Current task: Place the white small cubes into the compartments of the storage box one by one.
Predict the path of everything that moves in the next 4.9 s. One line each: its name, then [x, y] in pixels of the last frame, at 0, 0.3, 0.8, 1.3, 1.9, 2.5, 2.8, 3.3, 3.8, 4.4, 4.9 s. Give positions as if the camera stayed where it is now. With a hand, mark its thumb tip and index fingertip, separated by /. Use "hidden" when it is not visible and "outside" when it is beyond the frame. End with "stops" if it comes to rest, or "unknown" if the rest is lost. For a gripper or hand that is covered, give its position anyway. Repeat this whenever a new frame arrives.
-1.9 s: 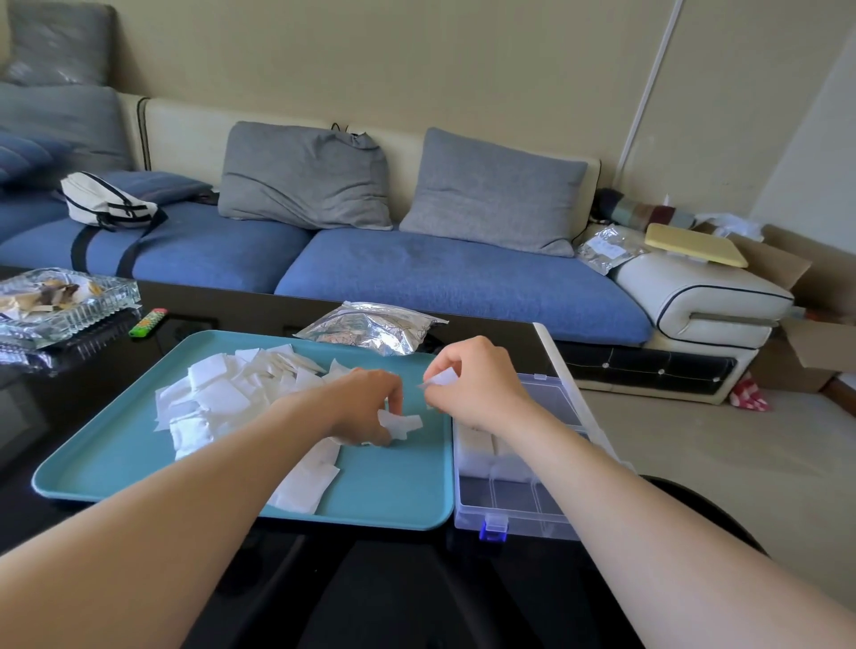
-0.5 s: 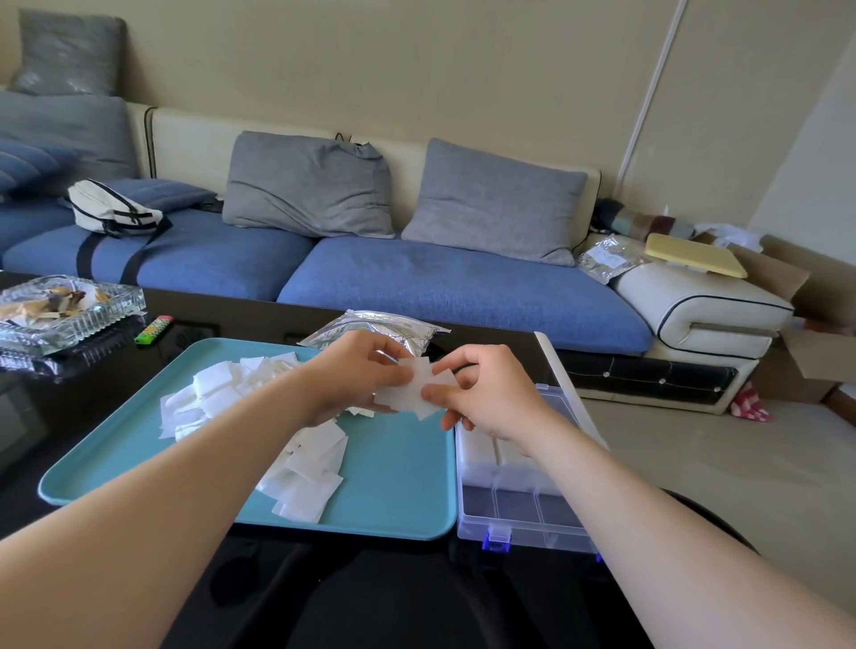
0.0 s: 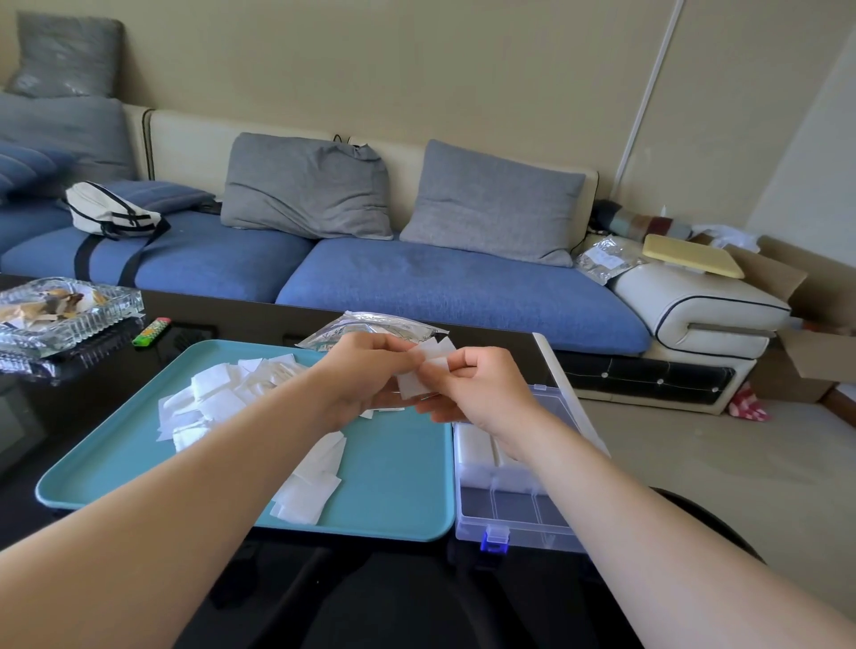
stack of white square pads: [423, 368] [426, 364] [417, 364] [423, 396] [429, 378] [415, 389] [412, 385] [418, 365] [425, 359] [473, 375] [555, 446]
left hand: [423, 356]/[419, 363] [424, 353]/[421, 358] [409, 351]/[408, 353] [423, 375]/[422, 376] [419, 362]/[428, 366] [419, 393]/[442, 401] [423, 383]/[436, 398] [448, 392]/[445, 401] [449, 377]/[439, 396] [457, 414]/[447, 398] [510, 461]/[527, 446]
right hand: [420, 365]/[426, 374] [423, 363]/[438, 353] [421, 372]/[430, 369] [434, 380]/[430, 359] [441, 369]/[442, 365] [423, 368]/[420, 368] [401, 419]/[412, 344] [404, 409]/[411, 368] [411, 401]/[412, 361] [489, 355]/[466, 354] [570, 418]/[548, 432]

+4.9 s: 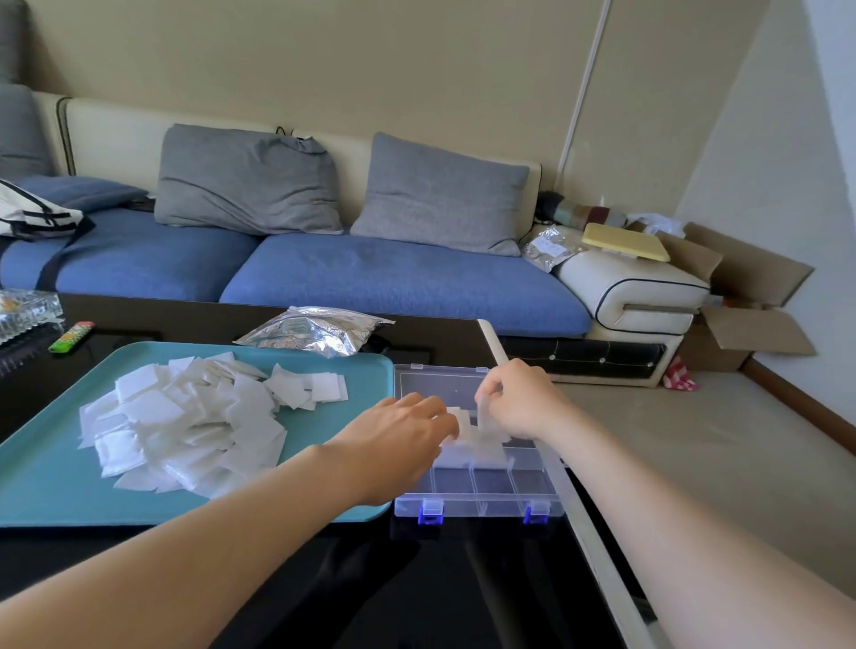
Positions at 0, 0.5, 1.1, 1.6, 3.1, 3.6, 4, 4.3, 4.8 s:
stack of white square pads: [490, 422] [486, 432] [486, 440] [484, 442] hidden hidden hidden hidden hidden
stack of white square pads: [290, 388] [290, 388] [290, 388] [290, 388] [325, 406] [345, 398] [348, 372] [352, 361] [358, 364]
left hand: [444, 438]/[461, 423] [434, 446]/[459, 424] [434, 447]/[458, 424] [436, 442]/[448, 427] [313, 413]/[315, 402] [327, 400]/[327, 403] [312, 366]/[317, 386] [336, 365]/[356, 360] [339, 372]/[366, 368]
right hand: [502, 395]/[483, 409] [499, 420]/[477, 420] [495, 431]/[494, 414] [505, 427]/[498, 426] [353, 417]/[364, 414] [374, 393]/[358, 378] [373, 356]/[358, 352] [369, 351]/[365, 344] [375, 351]/[373, 338]

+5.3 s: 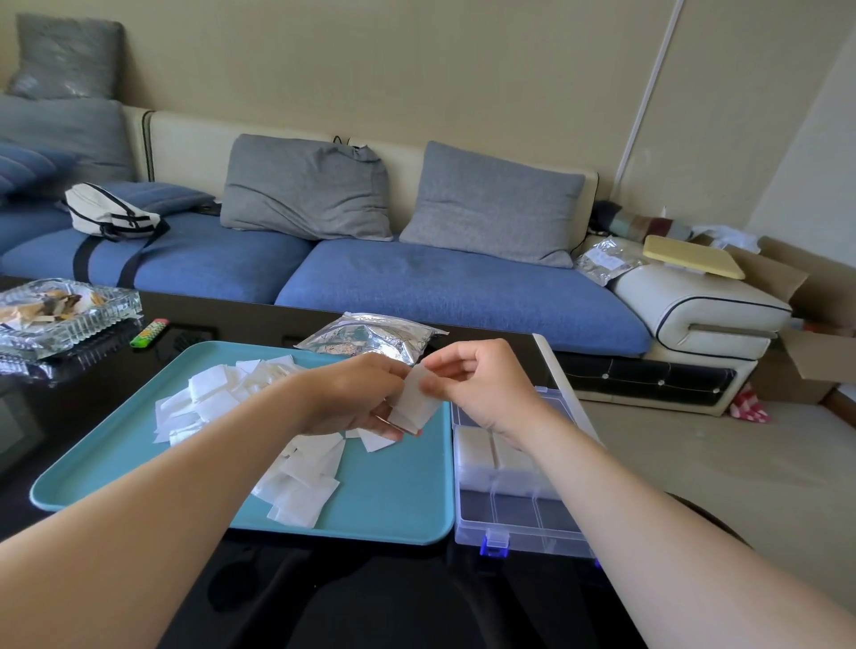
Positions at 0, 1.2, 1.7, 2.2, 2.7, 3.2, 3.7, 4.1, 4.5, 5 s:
stack of white square pads: [415, 400] [410, 380] [408, 374] [409, 372] [410, 366] [429, 378] [498, 422] [550, 455] [548, 461] hidden
left hand: [393, 396]/[428, 395] [429, 395]/[438, 392] [434, 378]/[434, 392] [432, 387]/[436, 395] [431, 386]/[444, 398] [431, 403]/[428, 422] [523, 463]/[516, 465] [521, 474]/[518, 459] [520, 470]/[511, 461] [405, 400]/[416, 403]
right hand: [419, 384]/[421, 367] [379, 412]/[391, 348] [387, 408]/[395, 340] [393, 409]/[394, 336] [413, 355]/[409, 357] [440, 375]/[421, 384] [553, 388]/[543, 405] [554, 445]/[539, 431] [536, 460]/[538, 452] [524, 418]/[526, 429]

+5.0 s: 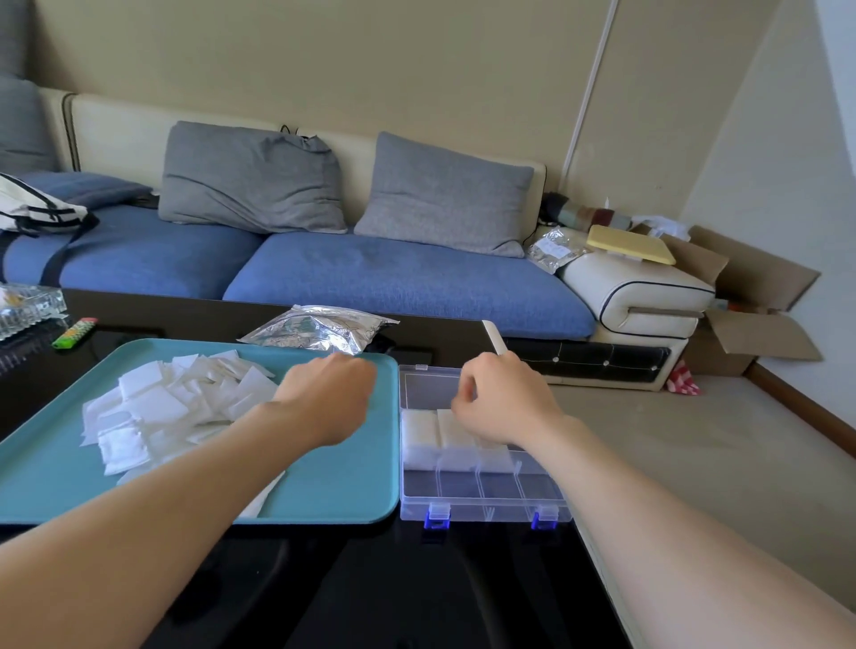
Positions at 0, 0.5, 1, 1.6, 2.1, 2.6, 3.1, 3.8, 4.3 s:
stack of white square pads: [326, 408] [322, 415] [326, 409] [344, 373] [357, 356] [359, 363] [353, 364] [347, 360] hidden
left hand: [350, 387]/[361, 389] [305, 413]/[326, 413] [325, 426]/[335, 406] [315, 379]/[350, 362] [349, 369]/[339, 337] [350, 374]/[364, 359] [345, 365]/[358, 355] [364, 366]/[361, 379] [303, 358]/[309, 377]
right hand: [466, 397]/[468, 407] [348, 431]/[334, 428] [322, 434]/[339, 412] [361, 379]/[358, 372] [382, 354]/[386, 376] [364, 352]/[361, 348] [352, 397]/[346, 322] [326, 398]/[340, 359] [344, 422]/[349, 404]

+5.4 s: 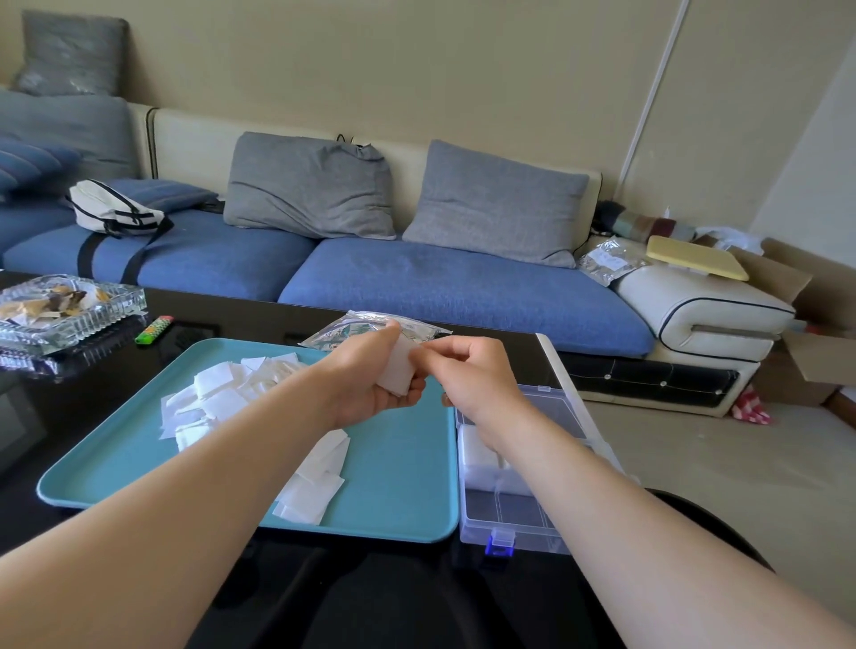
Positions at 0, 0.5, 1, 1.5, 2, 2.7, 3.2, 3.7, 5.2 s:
stack of white square pads: [399, 364] [385, 377] [363, 364] [364, 376] [388, 387] [404, 391] [413, 376] [410, 377] [541, 456]
stack of white square pads: hidden hidden [299, 503] [375, 463] [380, 464] [380, 464] [380, 464] [380, 464] hidden
left hand: [397, 324]/[417, 354] [377, 369]/[390, 380] [350, 366]/[364, 366] [350, 376]/[364, 381] [369, 386]/[395, 385] [383, 397]/[419, 399] [398, 395]/[428, 393] [428, 398]/[436, 403] [502, 468]/[523, 454]
right hand: [415, 352]/[413, 354] [424, 392]/[425, 404] [300, 505]/[362, 459] [398, 464]/[399, 441] [415, 412]/[417, 402] [418, 370]/[417, 375] [394, 401]/[404, 353] [384, 421]/[397, 364] [553, 443]/[538, 433]

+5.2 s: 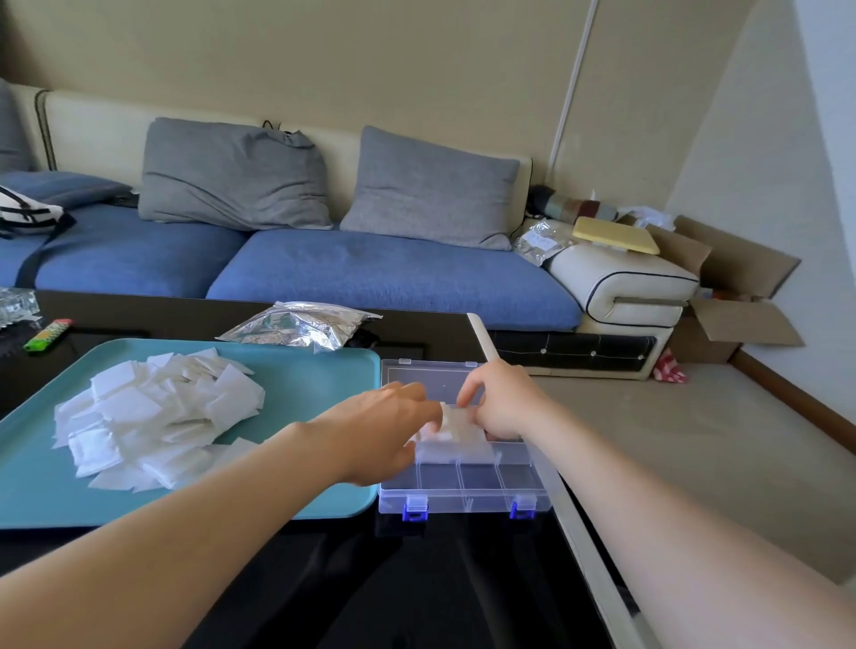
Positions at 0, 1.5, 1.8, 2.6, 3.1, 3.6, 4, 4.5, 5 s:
stack of white square pads: hidden [291, 440] [298, 422] [319, 364] [325, 343] [325, 352] [315, 359] [329, 353] [313, 367]
left hand: [418, 439]/[439, 424] [284, 476]/[288, 435] [297, 425]/[292, 413] [310, 353]/[309, 364] [320, 341]/[319, 348] [337, 326]/[339, 350] [327, 335]/[329, 347] [322, 340]/[329, 359] [333, 359]/[347, 370]
right hand: [471, 412]/[457, 404] [298, 468]/[318, 434] [312, 442]/[330, 434] [325, 388]/[331, 348] [349, 333]/[347, 329] [343, 348]/[340, 337] [333, 359]/[332, 353] [356, 339]/[346, 332] [334, 337]/[329, 325]

